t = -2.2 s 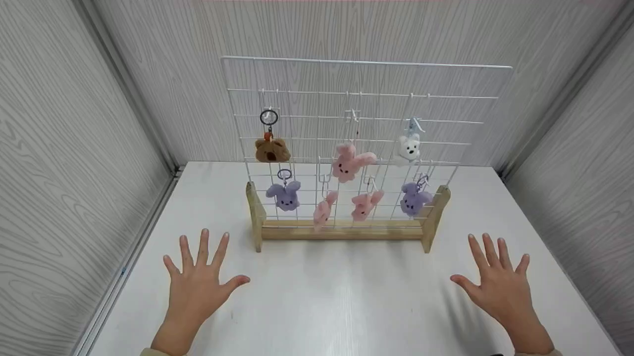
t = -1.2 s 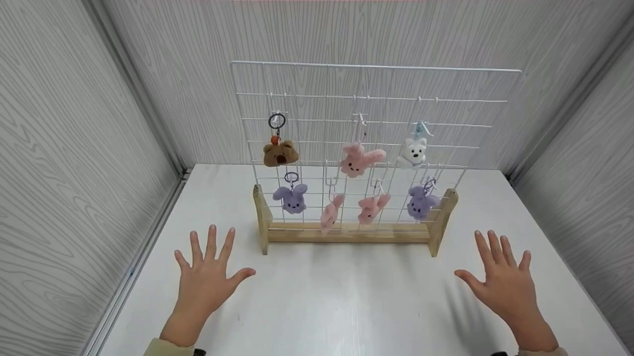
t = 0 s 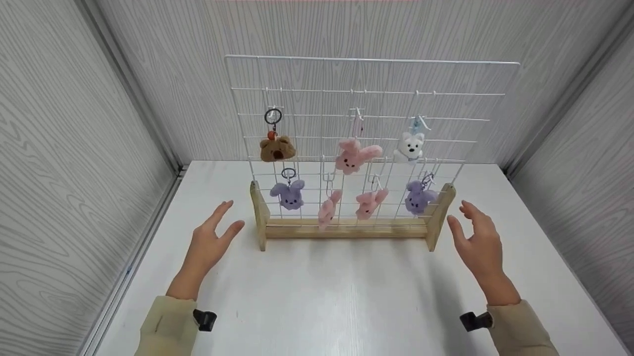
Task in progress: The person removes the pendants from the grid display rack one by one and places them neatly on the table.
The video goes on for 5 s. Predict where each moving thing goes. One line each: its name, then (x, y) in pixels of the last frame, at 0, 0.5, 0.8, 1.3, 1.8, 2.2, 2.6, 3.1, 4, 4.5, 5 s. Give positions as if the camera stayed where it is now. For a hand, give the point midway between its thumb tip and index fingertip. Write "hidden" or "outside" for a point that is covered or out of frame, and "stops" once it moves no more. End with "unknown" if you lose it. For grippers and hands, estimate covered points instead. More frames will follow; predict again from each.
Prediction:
purple plush bunny keychain: (418, 199) (418, 199) (418, 199) (418, 199) (418, 199) (418, 199) (418, 198) (420, 199) (423, 209) (417, 226) (406, 243)
left hand: (234, 207) (239, 193) (243, 187) (246, 180) (248, 178) stops
right hand: (452, 207) (445, 193) (441, 186) (437, 180) (430, 176) (426, 175) (426, 177) (429, 174) (434, 180) (428, 200) (413, 217)

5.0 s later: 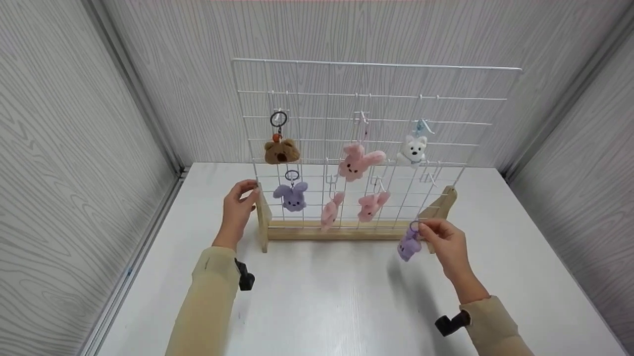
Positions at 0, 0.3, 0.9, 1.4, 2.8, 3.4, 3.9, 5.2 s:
purple plush bunny keychain: (408, 245) (396, 255) (369, 266) (347, 275) (297, 309) (297, 303) (298, 301) (303, 299)
right hand: (415, 220) (399, 229) (372, 242) (348, 250) (291, 285) (293, 274) (293, 268) (301, 265)

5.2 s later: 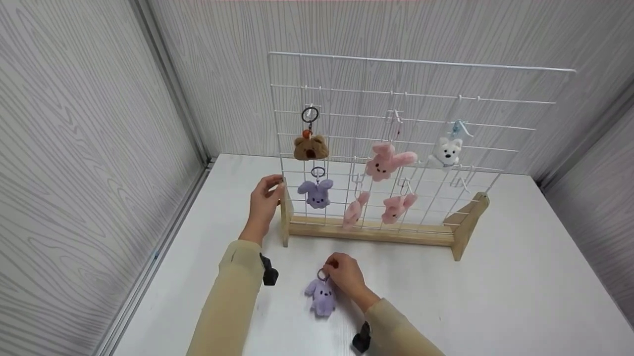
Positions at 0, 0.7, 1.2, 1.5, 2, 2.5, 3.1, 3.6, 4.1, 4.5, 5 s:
pink plush bunny keychain: (395, 209) (395, 209) (395, 209) (395, 209) (395, 209) (395, 209) (395, 209) (395, 209) (394, 211) (397, 218) (397, 226)
right hand: (321, 262) (330, 256) (339, 253) (344, 250) (361, 237) (390, 215) (405, 192) (403, 184) (402, 184) (403, 187) (406, 194)

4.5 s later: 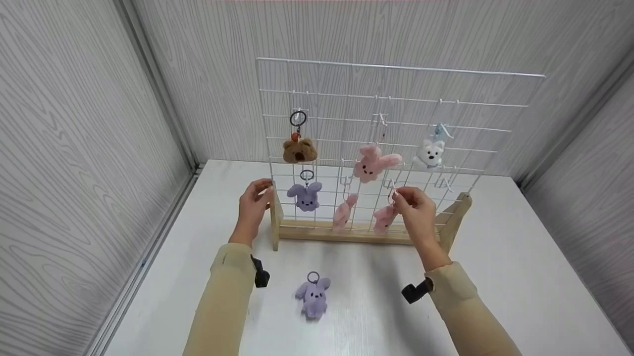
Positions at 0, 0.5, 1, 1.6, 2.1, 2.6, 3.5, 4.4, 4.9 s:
pink plush bunny keychain: (384, 219) (385, 226) (380, 239) (369, 262) (359, 284) (354, 302) (350, 296) (347, 291) (344, 289)
right hand: (390, 188) (392, 195) (385, 209) (371, 234) (361, 256) (357, 275) (352, 264) (346, 255) (346, 252)

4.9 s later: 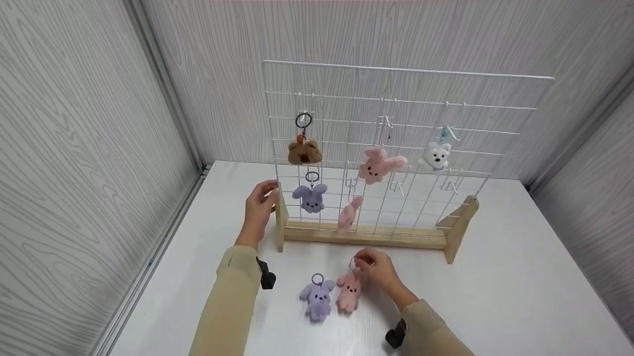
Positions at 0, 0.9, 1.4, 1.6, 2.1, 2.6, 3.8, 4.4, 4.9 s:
pink plush bunny keychain: (348, 215) (348, 215) (348, 215) (348, 215) (348, 215) (348, 215) (346, 217) (346, 225) (348, 234)
right hand: (351, 254) (359, 252) (361, 239) (361, 234) (360, 220) (358, 203) (348, 189) (348, 194) (350, 202)

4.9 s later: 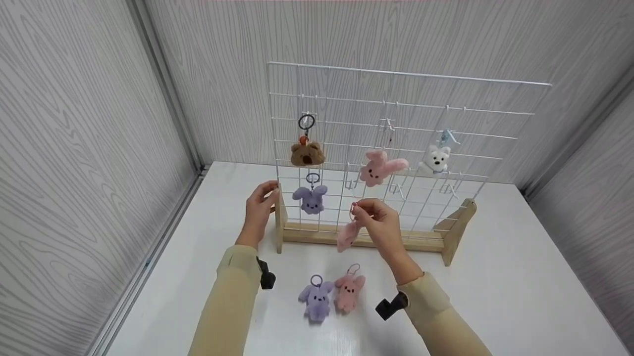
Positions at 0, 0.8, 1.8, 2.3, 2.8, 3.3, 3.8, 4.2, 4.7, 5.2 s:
pink plush bunny keychain: (348, 235) (359, 263) (378, 294) (385, 309) (381, 307) (379, 302) (378, 300) stops
right hand: (350, 204) (361, 235) (382, 265) (388, 279) (384, 276) (381, 267) (377, 264) (377, 262) (378, 261) (383, 258)

